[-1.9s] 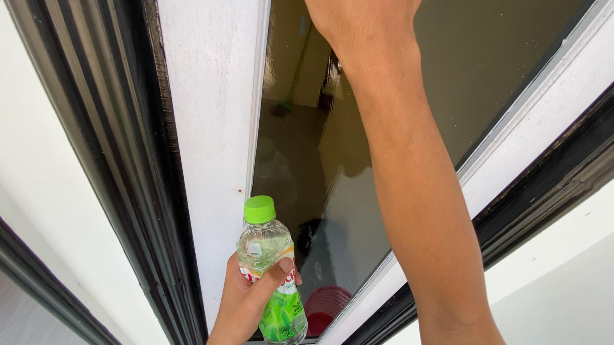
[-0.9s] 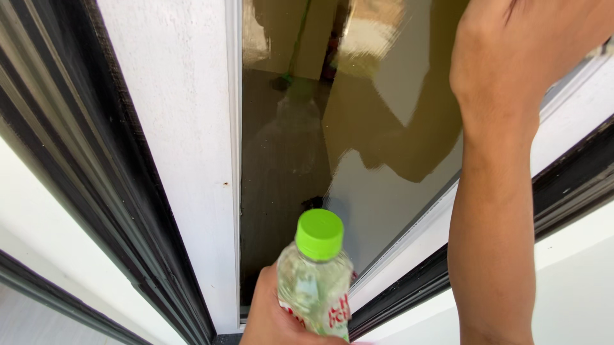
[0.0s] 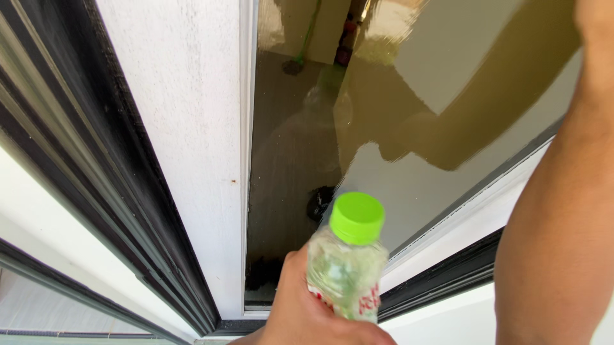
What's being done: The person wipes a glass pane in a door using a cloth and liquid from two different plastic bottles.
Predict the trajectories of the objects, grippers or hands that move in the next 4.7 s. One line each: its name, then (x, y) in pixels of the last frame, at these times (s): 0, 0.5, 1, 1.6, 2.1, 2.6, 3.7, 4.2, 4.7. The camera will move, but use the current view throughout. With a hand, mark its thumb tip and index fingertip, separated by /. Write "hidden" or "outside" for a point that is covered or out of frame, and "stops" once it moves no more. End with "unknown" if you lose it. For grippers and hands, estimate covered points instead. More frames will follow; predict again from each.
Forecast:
small plastic bottle with green cap: (346, 268) (298, 241) (281, 249) (266, 261) (253, 278) (243, 302) (266, 316) (266, 329) (265, 322)
black and white checked cloth: (574, 60) (516, 79) (421, 173) (374, 219) (422, 8) (317, 263) (348, 240) (322, 277) (320, 218)
left hand: (377, 322)/(367, 257) (330, 250)/(313, 225) (313, 250)/(297, 232) (293, 253)/(282, 242) (269, 265)/(268, 256) (260, 298)/(258, 286) (278, 313)/(275, 306) (277, 327)/(275, 320) (273, 318)/(272, 308)
right hand: (481, 47)/outside (433, 103)/(499, 50) unknown

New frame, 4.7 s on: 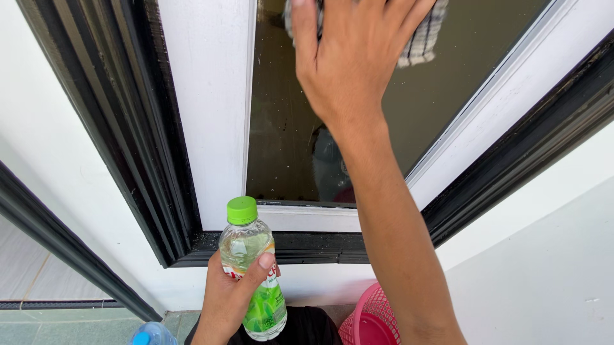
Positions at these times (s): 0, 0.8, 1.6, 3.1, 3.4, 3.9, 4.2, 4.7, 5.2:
small plastic bottle with green cap: (252, 266) (242, 264) (240, 271) outside outside outside outside outside outside
black and white checked cloth: (374, 24) (445, 57) (398, 124) outside outside outside outside stops
large water bottle with blue cap: (153, 335) (153, 335) (153, 335) (153, 335) (153, 335) (153, 335) (153, 335) (153, 335) outside
left hand: (269, 254)/(266, 247) (260, 249)/(257, 245) (265, 251)/(263, 248) (176, 328)/(157, 326) (181, 336)/(164, 342) outside outside outside outside
right hand: (304, 12)/outside (391, 41)/outside (353, 132)/(387, 102) (281, 306)/(274, 281) (230, 312)/(215, 308) (232, 327)/(225, 333) (236, 334)/(233, 328) (253, 327)/(258, 310) (242, 331)/(247, 313)

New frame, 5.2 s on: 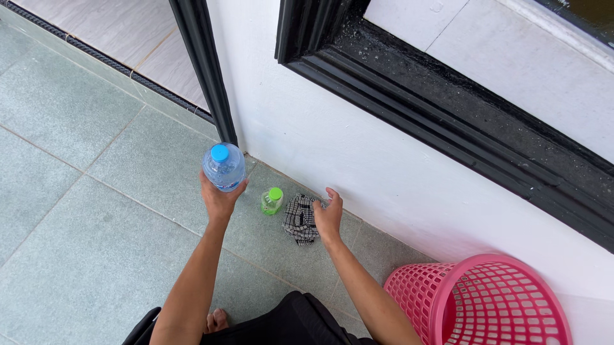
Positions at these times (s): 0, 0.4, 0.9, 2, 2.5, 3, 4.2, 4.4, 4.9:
large water bottle with blue cap: (224, 169) (216, 160) (128, 96) hidden hidden hidden hidden hidden hidden
left hand: (250, 180)/(208, 160) (242, 179)/(207, 163) (224, 165)/(181, 129) unknown
right hand: (316, 202)/(328, 189) (290, 186)/(303, 162) (228, 199)/(257, 145) unknown

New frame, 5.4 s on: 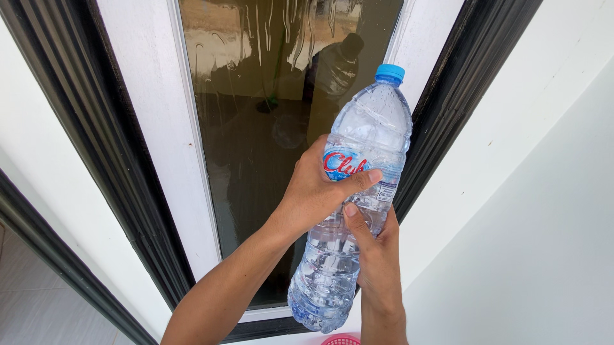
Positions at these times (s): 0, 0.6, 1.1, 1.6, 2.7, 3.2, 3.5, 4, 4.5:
large water bottle with blue cap: (353, 197) (351, 196) (352, 194) (344, 192) (311, 191) (291, 194) (278, 198) (265, 203) (268, 208)
left hand: (378, 178)/(360, 148) (375, 176)/(358, 145) (379, 174)/(362, 140) (368, 171)/(352, 142) (327, 169)/(312, 141) (304, 172)/(289, 145) (289, 175)/(274, 149) (274, 178)/(260, 154) (276, 182)/(264, 159)
right hand: (350, 206)/(355, 188) (348, 205)/(354, 186) (350, 203)/(355, 186) (341, 201)/(349, 181) (308, 201)/(315, 180) (290, 207)/(299, 182) (277, 211)/(285, 188) (264, 216)/(271, 188) (266, 219)/(274, 192)

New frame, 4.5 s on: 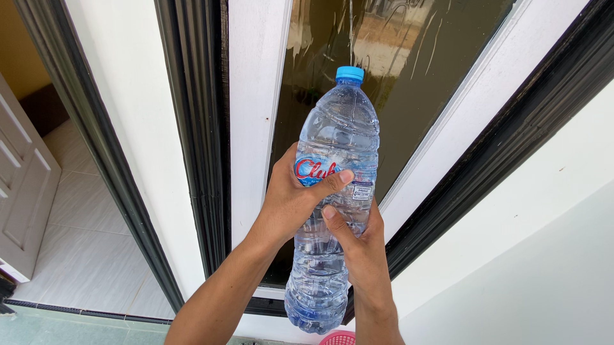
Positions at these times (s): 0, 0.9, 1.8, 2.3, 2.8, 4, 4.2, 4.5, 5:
large water bottle with blue cap: (332, 199) (329, 203) (380, 216) (400, 221) (410, 228) (364, 218) (349, 214) (331, 213) (314, 217)
left hand: (349, 176)/(336, 151) (344, 179)/(332, 156) (404, 197)/(391, 171) (431, 205)/(419, 178) (440, 213)/(430, 185) (385, 198)/(374, 173) (368, 193)/(358, 170) (347, 191)/(336, 169) (327, 193)/(314, 172)
right hand: (328, 209)/(336, 185) (327, 213)/(336, 186) (374, 225)/(385, 206) (395, 230)/(406, 212) (406, 235)/(416, 218) (360, 224)/(370, 207) (346, 221)/(356, 203) (329, 222)/(338, 199) (311, 226)/(317, 207)

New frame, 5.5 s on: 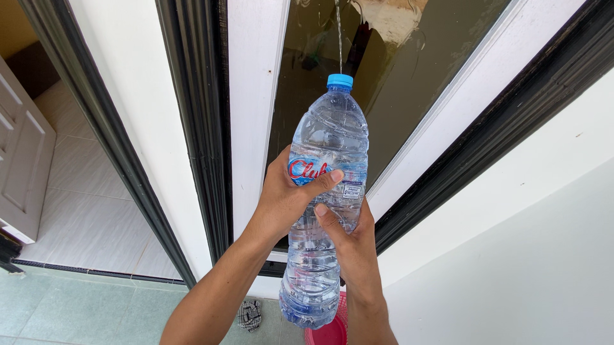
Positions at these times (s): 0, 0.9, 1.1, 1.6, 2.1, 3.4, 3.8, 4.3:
large water bottle with blue cap: (324, 200) (372, 211) (380, 212) (395, 218) (394, 224) (379, 229) (359, 224) (339, 218)
left hand: (340, 176)/(326, 154) (394, 192)/(383, 167) (404, 192)/(392, 168) (423, 199)/(410, 173) (421, 204)/(410, 182) (403, 208)/(390, 186) (379, 200)/(367, 180) (354, 191)/(344, 174)
right hand: (321, 208)/(327, 187) (369, 217)/(376, 199) (377, 218)/(385, 201) (394, 221)/(401, 206) (394, 224)/(401, 211) (380, 229)/(388, 215) (359, 224)/(363, 211) (337, 221)/(343, 203)

